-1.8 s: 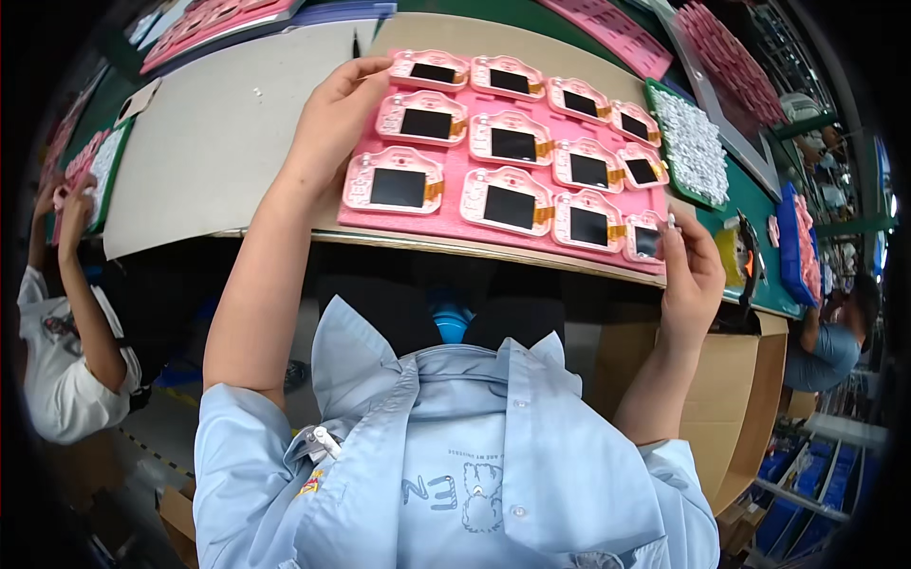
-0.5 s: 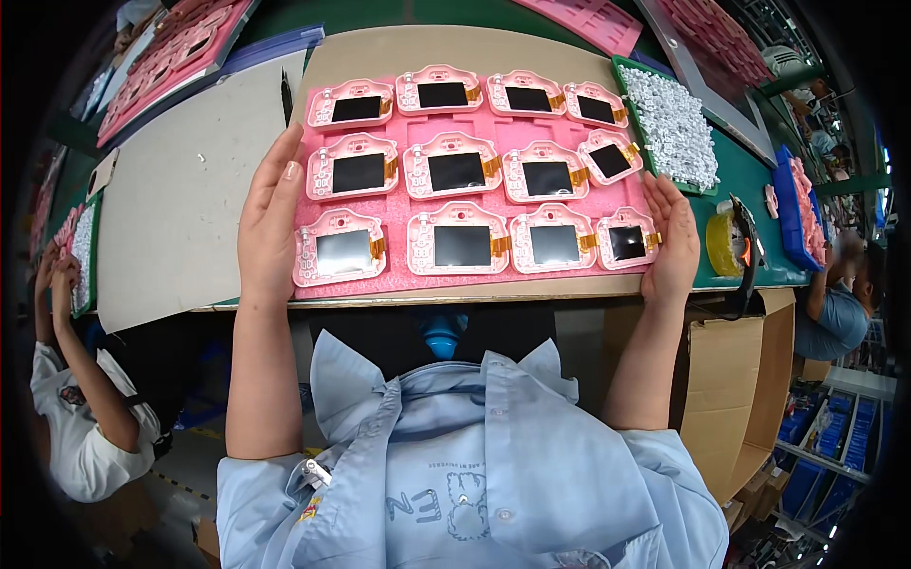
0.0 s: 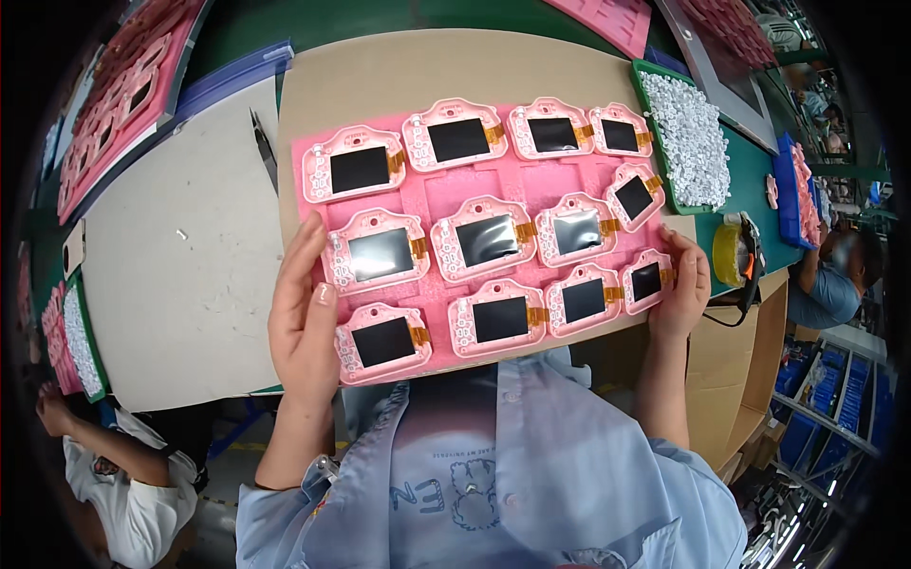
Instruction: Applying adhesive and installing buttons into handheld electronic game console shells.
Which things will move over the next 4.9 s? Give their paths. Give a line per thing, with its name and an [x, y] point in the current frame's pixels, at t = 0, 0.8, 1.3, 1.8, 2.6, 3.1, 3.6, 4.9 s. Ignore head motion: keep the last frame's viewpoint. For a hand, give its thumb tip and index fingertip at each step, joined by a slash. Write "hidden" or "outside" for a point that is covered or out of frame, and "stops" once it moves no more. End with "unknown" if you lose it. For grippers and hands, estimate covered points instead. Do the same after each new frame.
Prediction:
pink foam tray of console shells: [491, 245] [494, 226] stops
black hot glue gun: [750, 256] [750, 256] [750, 256] [750, 256] [744, 236] [752, 238] [762, 271] [608, 329]
left hand: [330, 284]/[327, 229] [309, 266]/[310, 225] [317, 256]/[323, 216] [322, 250]/[330, 217] [312, 248]/[325, 217] [312, 249]/[325, 218] [318, 251]/[332, 221] [368, 348]/[326, 297]
right hand: [689, 250]/[672, 234] [677, 237]/[664, 229] [673, 229]/[661, 218] [662, 211]/[657, 194] [747, 252]/[757, 262] [750, 251]/[739, 249] [748, 271]/[746, 277] [628, 351]/[594, 324]

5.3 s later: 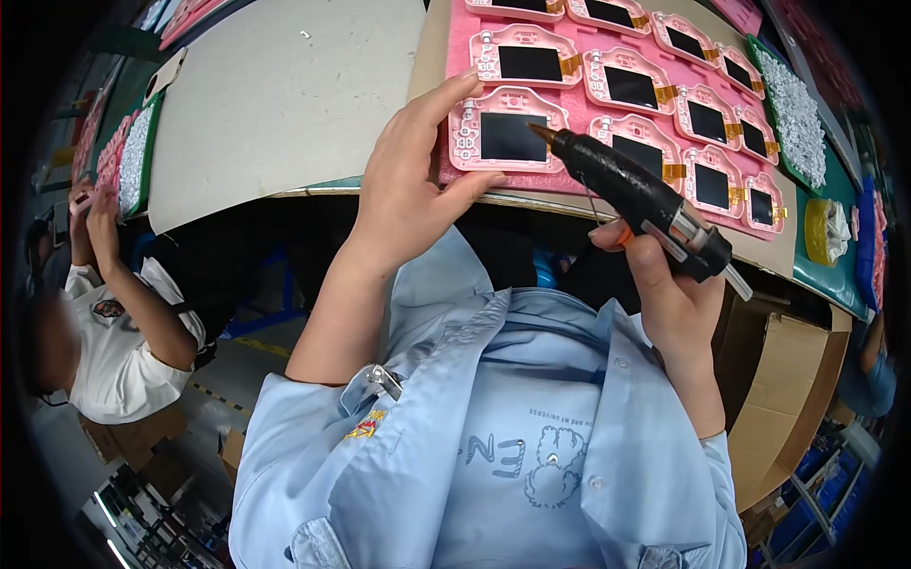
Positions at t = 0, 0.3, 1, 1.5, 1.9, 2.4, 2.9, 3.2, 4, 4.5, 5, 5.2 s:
black hot glue gun: [641, 196] [602, 167] [602, 172] [620, 207] [621, 216] [610, 213] [722, 223] [728, 236] [715, 207] [719, 247] [716, 248] [703, 241]
left hand: [488, 177]/[472, 82] [500, 176]/[489, 86] [507, 178]/[505, 95] [508, 178]/[507, 98] [510, 177]/[508, 105] [509, 177]/[509, 104] [541, 177]/[557, 93] [597, 177]/[633, 121] [608, 173]/[648, 118] [606, 170]/[637, 119] stops
right hand: [627, 243]/[629, 195] [584, 209]/[597, 170] [584, 211]/[605, 170] [601, 244]/[624, 206] [599, 256]/[629, 218] [593, 255]/[620, 203] [733, 257]/[712, 224] [733, 261]/[716, 233] [689, 225]/[694, 213] [694, 268]/[707, 254] [684, 273]/[709, 254] [676, 262]/[704, 240]

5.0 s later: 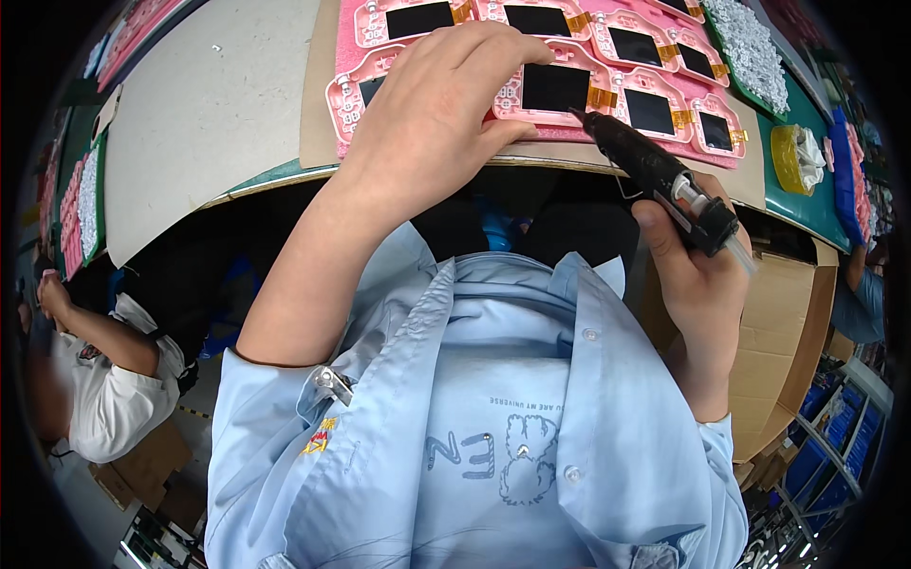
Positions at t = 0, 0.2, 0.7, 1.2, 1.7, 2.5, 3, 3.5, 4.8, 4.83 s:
black hot glue gun: [658, 175] [639, 168] [742, 158] [715, 146] [715, 155] [732, 196] [761, 170] [770, 181] [762, 202] [762, 203]
left hand: [521, 112]/[539, 57] [521, 115]/[540, 56] [589, 126]/[618, 60] [614, 123]/[645, 66] [613, 127]/[646, 67] [617, 129]/[663, 81] [635, 130]/[659, 62] [683, 136]/[716, 92] [688, 130]/[730, 98] [688, 131]/[731, 99]
right hand: [627, 211]/[656, 186] [616, 199]/[645, 170] [745, 188]/[725, 173] [705, 166]/[699, 164] [704, 179]/[704, 174] [713, 218]/[726, 211] [750, 188]/[736, 178] [771, 193]/[753, 187] [750, 217]/[752, 216] [750, 218]/[752, 217]

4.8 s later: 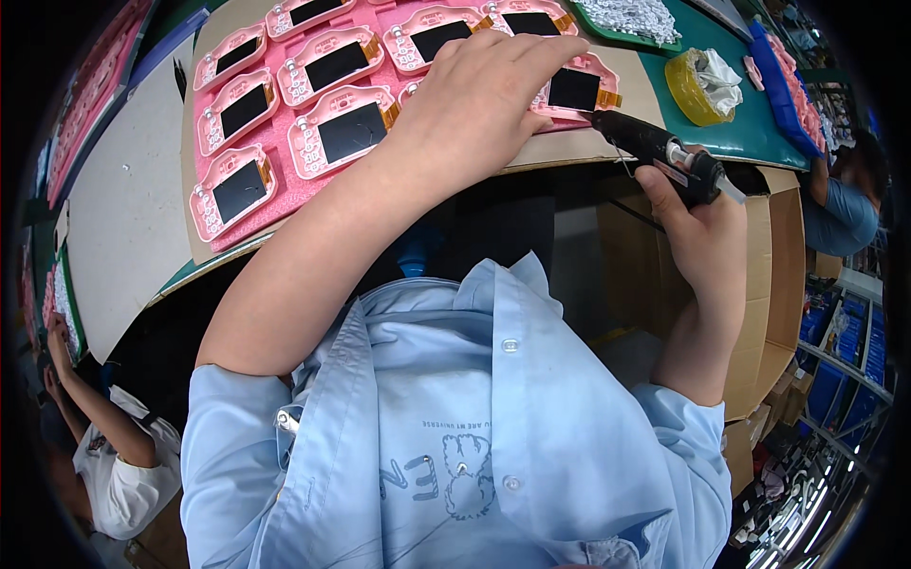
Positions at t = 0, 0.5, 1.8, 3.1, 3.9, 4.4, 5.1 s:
black hot glue gun: [658, 148] [657, 131] [454, 63] [288, 76] [315, 105] [295, 76] [488, 28]
left hand: [536, 103]/[573, 46] [540, 100]/[567, 42] [242, 142]/[234, 85] [249, 134]/[227, 81] [250, 130]/[230, 84] [246, 124]/[230, 74] [319, 96]/[335, 31]
right hand: [643, 171]/[653, 167] [649, 142]/[653, 139] [459, 99]/[466, 66] [266, 122]/[308, 97] [303, 151]/[336, 123] [277, 122]/[314, 98] [487, 46]/[491, 59]

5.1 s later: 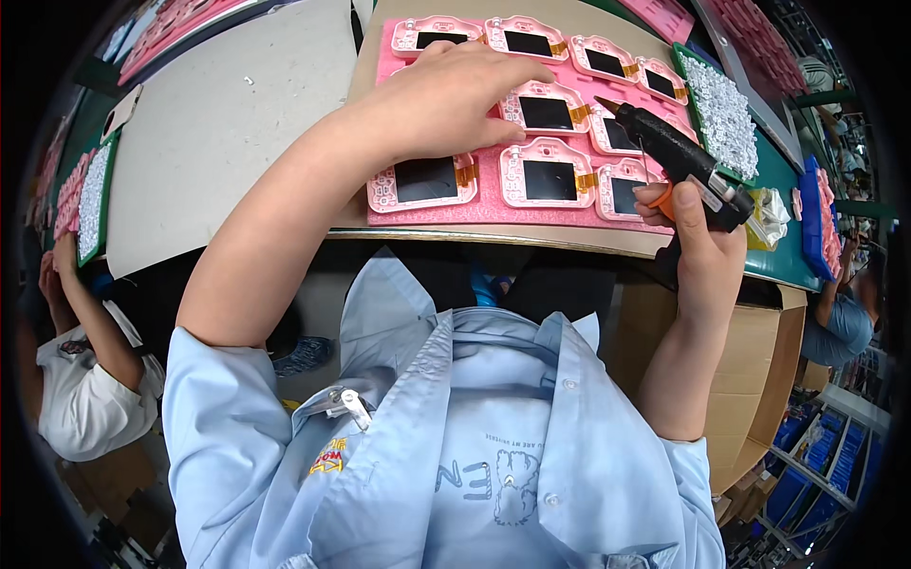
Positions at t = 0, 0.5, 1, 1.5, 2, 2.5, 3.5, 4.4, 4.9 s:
black hot glue gun: [680, 159] [624, 128] [615, 127] [635, 163] [626, 170] [645, 127] [709, 173] [676, 150] [690, 182]
left hand: [509, 126]/[548, 79] [512, 126]/[556, 66] [510, 117]/[549, 65] [534, 124]/[563, 66] unknown
right hand: [683, 178]/[666, 176] [609, 149]/[614, 158] [591, 146]/[603, 146] [614, 187]/[629, 192] [606, 193]/[635, 181] [615, 148]/[628, 155] [710, 181]/[690, 184] [663, 162]/[662, 168] [676, 195]/[676, 205]

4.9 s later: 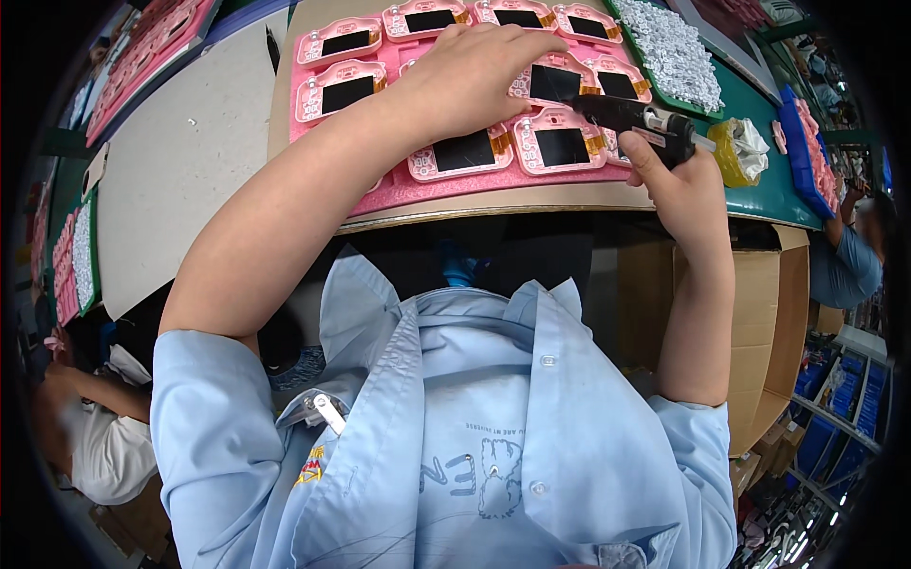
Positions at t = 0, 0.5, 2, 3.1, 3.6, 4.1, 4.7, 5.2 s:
black hot glue gun: [636, 121] [636, 124] [681, 108] [685, 127] [678, 119] [741, 111] outside [399, 3]
left hand: [521, 91]/[559, 47] [524, 91]/[558, 49] [586, 86]/[617, 52] [584, 88]/[617, 59] [585, 89]/[618, 57] [546, 23]/outside [342, 61]/[347, 19] [347, 61]/outside
right hand: [620, 136]/[628, 149] [613, 138]/[632, 157] [673, 113]/[662, 129] [670, 132]/[680, 164] [664, 130]/[680, 158] [763, 138]/[720, 115] outside [379, 12]/[411, 57]

